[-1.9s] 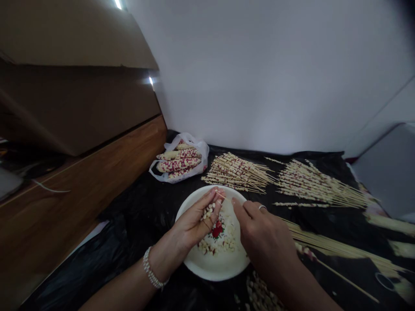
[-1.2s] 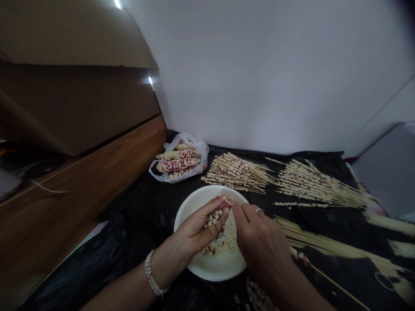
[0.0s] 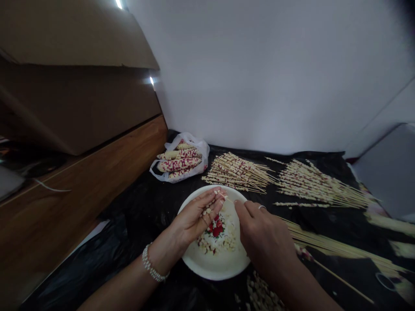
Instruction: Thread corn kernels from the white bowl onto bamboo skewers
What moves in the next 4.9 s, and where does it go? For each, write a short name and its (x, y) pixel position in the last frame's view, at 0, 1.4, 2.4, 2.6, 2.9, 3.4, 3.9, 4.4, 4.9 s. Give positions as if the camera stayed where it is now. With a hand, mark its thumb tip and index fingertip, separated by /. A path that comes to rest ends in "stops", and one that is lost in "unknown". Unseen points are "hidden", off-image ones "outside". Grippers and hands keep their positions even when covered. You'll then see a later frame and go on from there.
left hand: (218, 196)/(218, 188) (218, 195)/(217, 189) (222, 203)/(224, 195) (220, 202)/(221, 192) stops

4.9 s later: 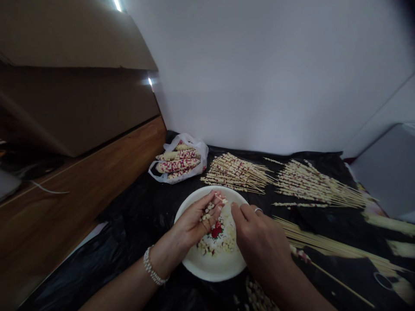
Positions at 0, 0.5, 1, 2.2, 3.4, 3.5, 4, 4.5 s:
handful of corn kernels: (209, 212) (215, 220) (213, 211) (209, 208) stops
left hand: (217, 195)/(218, 191) (221, 201)/(223, 198) (223, 208)/(222, 196) (216, 201)/(221, 189) (216, 197)/(217, 192) stops

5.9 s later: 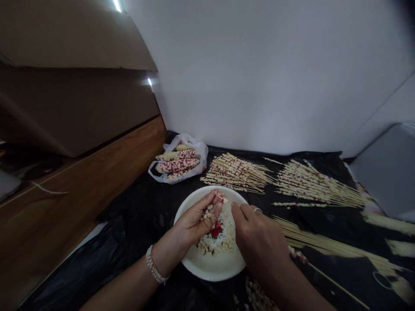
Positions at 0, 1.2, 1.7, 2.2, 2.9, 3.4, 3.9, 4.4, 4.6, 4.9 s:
left hand: (215, 195)/(216, 189) (222, 201)/(222, 197) (221, 208)/(221, 194) (213, 195)/(214, 187) (216, 195)/(217, 187) (215, 195)/(218, 188) (217, 196)/(219, 189) (221, 200)/(223, 197) (219, 204)/(222, 195) (220, 203)/(220, 192)

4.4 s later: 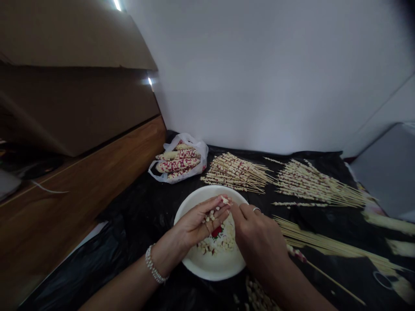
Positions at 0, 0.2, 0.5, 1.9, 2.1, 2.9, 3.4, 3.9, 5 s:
handful of corn kernels: (211, 215) (209, 212) (207, 211) (207, 212) (206, 212) (203, 209) (203, 211) (209, 215) (206, 211)
left hand: (221, 199)/(223, 197) (219, 204)/(222, 195) (220, 203)/(220, 192) (219, 198)/(218, 190) (217, 198)/(216, 191) (213, 193)/(213, 186) (215, 195)/(214, 188) (219, 198)/(219, 194) (216, 198)/(216, 192)

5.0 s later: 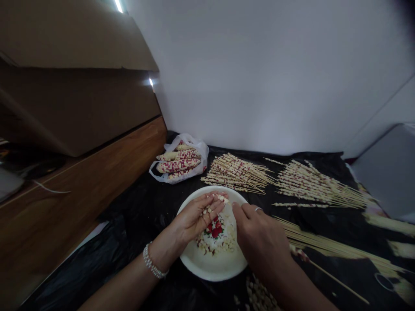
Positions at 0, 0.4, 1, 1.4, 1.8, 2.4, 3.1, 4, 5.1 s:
bamboo skewer with corn kernels: (294, 250) (295, 250) (294, 249) (294, 251) (292, 252) (271, 230) (241, 212) (259, 205) (278, 221)
handful of corn kernels: (207, 211) (203, 211) (205, 211) (204, 212) (206, 213) (195, 203) (183, 192) (198, 204) hidden
left hand: (217, 198)/(217, 193) (217, 195)/(217, 188) (216, 195)/(216, 188) (217, 195)/(217, 189) (217, 196)/(219, 190) (200, 187)/(200, 176) (186, 177)/(190, 172) (203, 190)/(206, 182) (244, 301)/(245, 251)
right hand: (244, 217)/(236, 215) (245, 217)/(236, 216) (245, 218)/(235, 214) (245, 219)/(235, 212) (242, 219)/(233, 209) (240, 212)/(241, 197) (250, 223)/(246, 233) (270, 210)/(262, 206) (250, 214)/(242, 210)

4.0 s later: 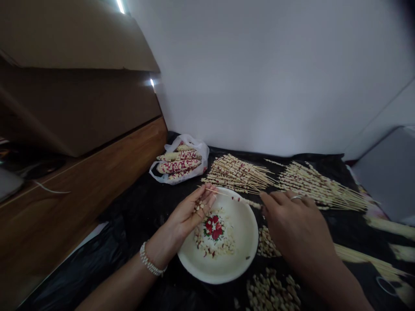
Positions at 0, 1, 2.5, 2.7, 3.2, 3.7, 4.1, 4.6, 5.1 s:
bamboo skewer with corn kernels: (261, 206) (280, 223) (277, 215) (281, 225) (282, 219) (293, 231) (294, 231) (296, 233) (300, 242)
handful of corn kernels: (199, 206) hidden (216, 210) (215, 207) stops
left hand: (204, 191)/(207, 183) (246, 304)/(247, 253) (226, 201)/(228, 190) (222, 195)/(225, 188) (225, 200)/(227, 190) (223, 195)/(225, 186) (221, 192)/(224, 186) stops
right hand: (271, 212)/(263, 207) (251, 215)/(244, 212) (248, 209)/(240, 207) (245, 207)/(239, 204) (247, 209)/(241, 210) (248, 212)/(237, 203) (249, 212)/(238, 204) (248, 212)/(237, 202) (248, 215)/(237, 200)

